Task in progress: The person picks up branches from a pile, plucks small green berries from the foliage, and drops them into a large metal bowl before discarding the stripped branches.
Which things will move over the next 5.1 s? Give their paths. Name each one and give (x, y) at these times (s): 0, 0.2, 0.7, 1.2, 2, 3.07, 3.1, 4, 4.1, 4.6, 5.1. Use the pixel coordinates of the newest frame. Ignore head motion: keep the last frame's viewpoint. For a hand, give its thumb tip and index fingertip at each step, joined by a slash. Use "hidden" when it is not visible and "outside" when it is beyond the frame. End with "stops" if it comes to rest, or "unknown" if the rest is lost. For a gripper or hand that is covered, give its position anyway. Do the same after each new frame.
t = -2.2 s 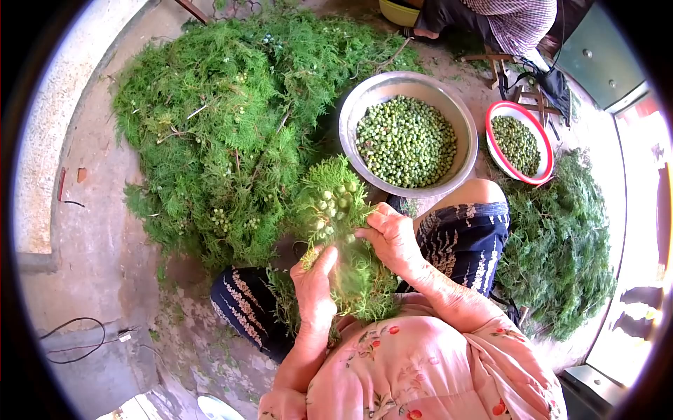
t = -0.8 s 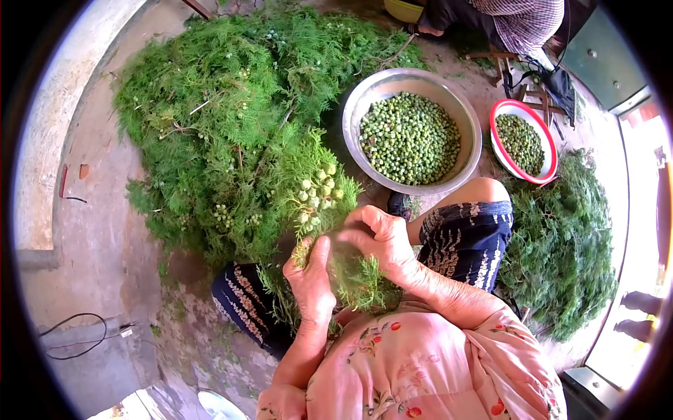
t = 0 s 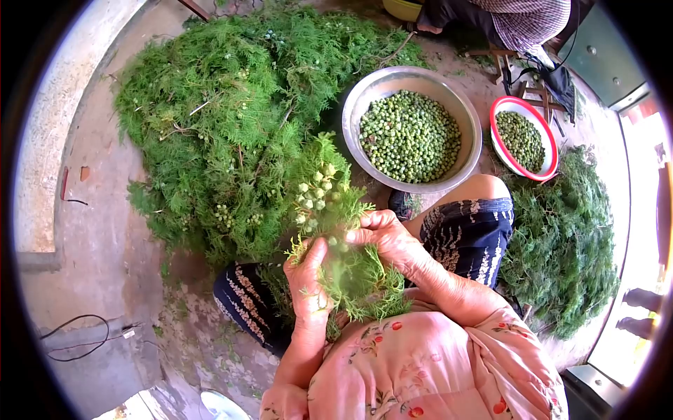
green cypress branch with berries: (330, 223) (333, 222) (337, 222) (312, 224) (325, 216) (323, 223) (324, 223) (339, 227) (341, 227) (337, 218) (281, 219)
left hand: (320, 237)/(320, 237) (321, 239)/(317, 238) (327, 242)/(328, 241) (304, 244)/(297, 244) (326, 244)/(322, 242) (316, 240)/(319, 244) (317, 241)/(320, 243) (328, 247)/(336, 247) (331, 242)/(335, 245) (327, 241)/(327, 244) (281, 247)/(279, 236)
right hand: (347, 232)/(340, 227) (354, 228)/(346, 220) (364, 232)/(368, 229) (384, 213)/(380, 215) (334, 246)/(337, 240) (341, 248)/(337, 243) (340, 248)/(335, 242) (354, 231)/(348, 220) (357, 247)/(347, 223) (366, 215)/(362, 209) (452, 122)/(442, 126)

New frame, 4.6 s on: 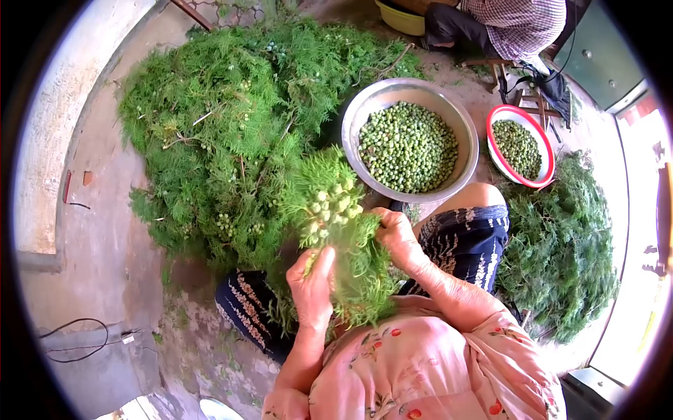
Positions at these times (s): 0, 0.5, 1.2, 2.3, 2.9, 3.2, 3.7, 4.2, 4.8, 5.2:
green cypress branch with berries: (336, 227) (283, 227) (231, 193) (201, 131) (203, 124) (209, 118) stops
left hand: (327, 248)/(327, 251) (283, 254)/(281, 243) (237, 212)/(234, 208) (216, 147)/(214, 148) (208, 140)/(208, 136) (219, 140)/(218, 144) (217, 146)/(214, 138) (219, 143)/(218, 133) (218, 144)/(216, 134) (218, 142)/(212, 135)
right hand: (365, 224)/(361, 218) (447, 133)/(438, 137) (282, 176)/(266, 164) (213, 143)/(211, 129) (218, 121)/(216, 121) (211, 127)/(217, 127) (213, 131)/(220, 134) (220, 126)/(225, 133) stops

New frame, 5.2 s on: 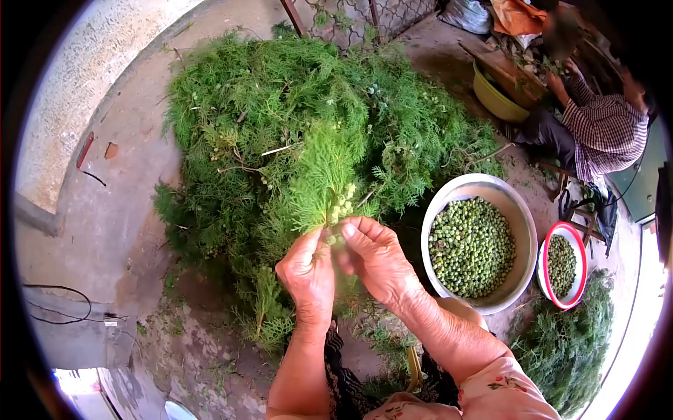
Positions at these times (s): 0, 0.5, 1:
right hand: (346, 227)/(340, 229) (329, 238)/(335, 231) (340, 256)/(334, 246)

